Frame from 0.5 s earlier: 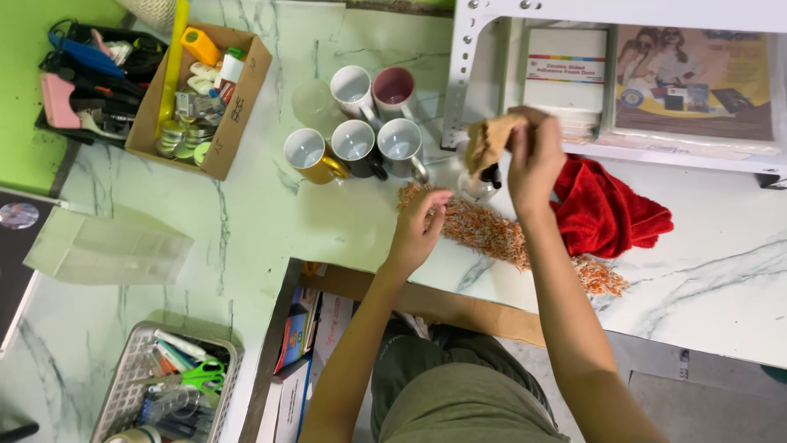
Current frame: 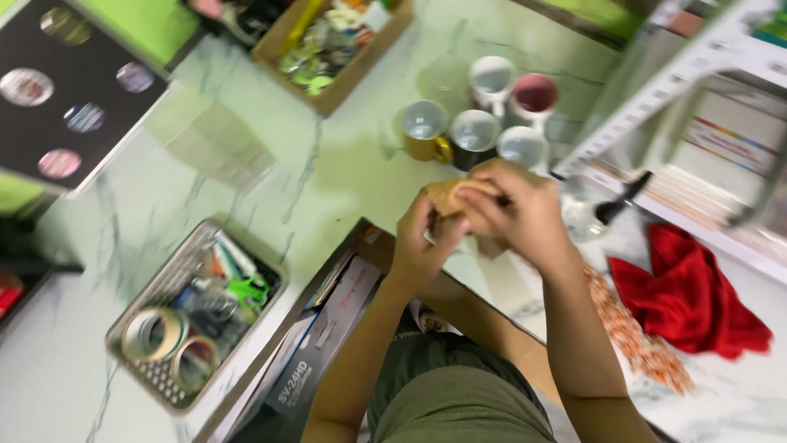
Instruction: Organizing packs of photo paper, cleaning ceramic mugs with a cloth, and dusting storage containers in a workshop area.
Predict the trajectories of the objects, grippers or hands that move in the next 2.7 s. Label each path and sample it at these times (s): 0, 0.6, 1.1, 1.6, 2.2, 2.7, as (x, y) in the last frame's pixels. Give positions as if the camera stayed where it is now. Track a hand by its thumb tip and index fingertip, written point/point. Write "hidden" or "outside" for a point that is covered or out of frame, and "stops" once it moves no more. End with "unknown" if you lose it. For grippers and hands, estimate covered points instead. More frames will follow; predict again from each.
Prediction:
tan cleaning cloth: (455, 197) (274, 222) (265, 207) (280, 204) (209, 145) (222, 145)
left hand: (466, 224)/(444, 189) (255, 209)/(261, 208) (240, 203)/(249, 210) (275, 243)/(276, 233) (220, 183)/(158, 130) (211, 184)/(161, 136)
right hand: (469, 187)/(482, 176) (287, 226)/(260, 196) (298, 170)/(294, 166) (303, 182)/(299, 176) (225, 178)/(202, 163) (229, 186)/(197, 160)

